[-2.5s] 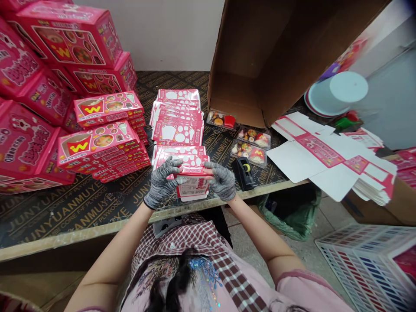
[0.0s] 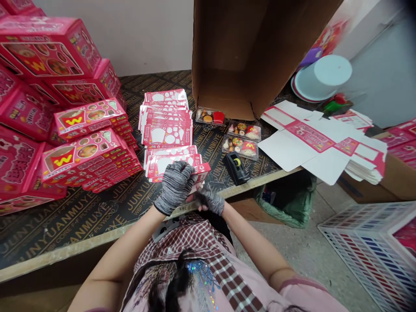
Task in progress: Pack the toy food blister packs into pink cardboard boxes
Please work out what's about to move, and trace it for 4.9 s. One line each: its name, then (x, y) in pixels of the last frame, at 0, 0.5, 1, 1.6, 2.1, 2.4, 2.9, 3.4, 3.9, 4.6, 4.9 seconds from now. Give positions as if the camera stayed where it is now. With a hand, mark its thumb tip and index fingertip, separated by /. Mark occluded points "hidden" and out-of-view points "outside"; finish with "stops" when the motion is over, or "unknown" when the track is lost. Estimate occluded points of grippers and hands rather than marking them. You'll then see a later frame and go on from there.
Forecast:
pink toy food box: (195, 177) (194, 175) (188, 184) (190, 188) (193, 187) (189, 189) (198, 180) (202, 178) stops
left hand: (193, 172)/(192, 170) (175, 188)/(173, 181) (173, 172)/(175, 168) (180, 183)/(177, 180) (182, 184)/(182, 183) (178, 191)/(179, 188) (185, 180)/(199, 171) (192, 180)/(203, 173) (192, 178)/(201, 171) (199, 182)/(201, 175) (198, 177)/(198, 171)
right hand: (194, 184)/(191, 200) (214, 149)/(207, 155) unknown

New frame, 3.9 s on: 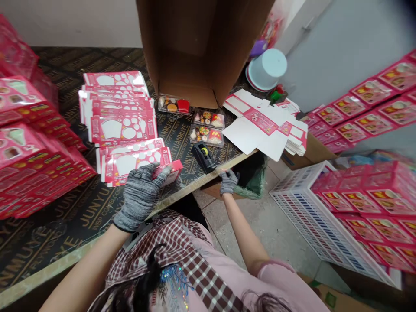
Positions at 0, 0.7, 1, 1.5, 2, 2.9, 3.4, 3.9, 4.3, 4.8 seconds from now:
pink toy food box: (168, 174) (170, 173) (170, 173) (156, 170) outside stops
pink toy food box: (136, 163) (136, 163) (136, 163) (136, 163) (136, 163) (139, 165) (129, 174) (126, 177) (117, 182) (108, 191)
clear toy food blister pack: (207, 136) (207, 136) (207, 136) (207, 136) (207, 136) (207, 136) (207, 136) (206, 123) (180, 163) (170, 164)
left hand: (157, 177)/(168, 167) (165, 180)/(168, 172) (165, 175)/(165, 168) (119, 182)/(113, 163) outside (153, 186)/(151, 153) (150, 183)/(141, 156) (148, 189)/(134, 160) (143, 192)/(117, 164) (137, 199)/(113, 171)
right hand: (222, 166)/(220, 170) (180, 173)/(168, 182) (176, 183)/(181, 179) (181, 175)/(181, 159) (167, 175)/(169, 168) (156, 158)/(160, 145) unknown

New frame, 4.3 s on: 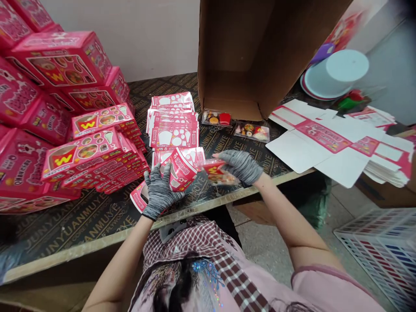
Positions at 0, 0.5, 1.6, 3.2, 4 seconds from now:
pink toy food box: (165, 179) (158, 186) (173, 199) (191, 187) (196, 184)
clear toy food blister pack: (219, 171) (209, 171) (179, 171) hidden hidden
left hand: (184, 192)/(167, 165) (178, 197)/(164, 170) (185, 210)/(179, 173) (178, 180)/(178, 176) (190, 183)/(193, 175)
right hand: (219, 165)/(214, 154) (210, 182)/(209, 162) (196, 189)/(190, 170) (207, 169)/(201, 167) (213, 179)/(211, 171)

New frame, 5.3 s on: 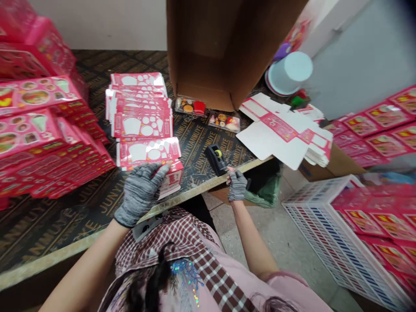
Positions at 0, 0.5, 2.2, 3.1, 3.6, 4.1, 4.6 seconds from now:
pink toy food box: (167, 179) (167, 179) (177, 177) (174, 179) (175, 181) (174, 182) (178, 181)
left hand: (160, 178)/(168, 167) (156, 183)/(165, 174) (157, 175)/(158, 168) (160, 185)/(160, 179) (164, 180)/(181, 165) (166, 181)/(180, 169) (167, 181)/(177, 170)
right hand: (228, 167)/(223, 169) (180, 176)/(165, 179) (185, 157)/(177, 155) (180, 176)/(178, 169) (225, 164)/(227, 165) (228, 170)/(229, 172) (218, 172)/(210, 171)

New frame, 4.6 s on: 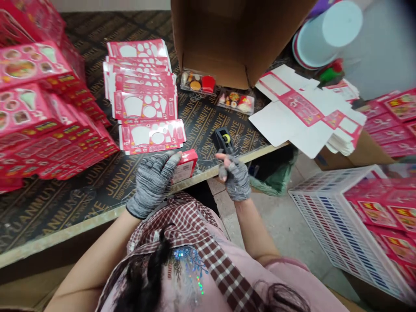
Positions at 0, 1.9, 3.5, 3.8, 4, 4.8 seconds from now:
pink toy food box: (182, 167) outside outside stops
pink toy food box: (152, 135) (154, 138) (148, 159) (139, 163) (136, 169) (119, 181)
clear toy food blister pack: (198, 83) (198, 83) (194, 57) (184, 118) (178, 158) (183, 185)
left hand: (169, 168)/(180, 157) (86, 137)/(76, 122) (165, 160)/(153, 136) (160, 162)/(141, 137) (159, 173)/(141, 146) (147, 192)/(139, 164)
right hand: (226, 160)/(216, 158) (175, 136)/(182, 127) (199, 75)/(200, 61) unknown

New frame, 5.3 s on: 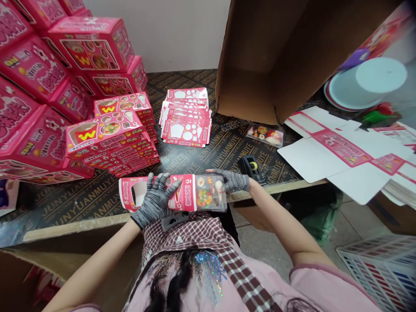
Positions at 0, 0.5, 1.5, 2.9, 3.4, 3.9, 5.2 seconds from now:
pink toy food box: (159, 192) (189, 182) (200, 174) hidden (205, 178) (206, 177) (204, 169)
clear toy food blister pack: (209, 192) (183, 147) hidden hidden hidden hidden hidden
left hand: (181, 210)/(183, 181) (184, 182)/(188, 162) (185, 167)/(192, 164) unknown
right hand: (213, 193)/(201, 173) (200, 185)/(193, 170) (207, 158)/(210, 145) (258, 168)/(257, 165) (257, 176)/(259, 178) (260, 184)/(261, 188) (207, 191)/(195, 201)

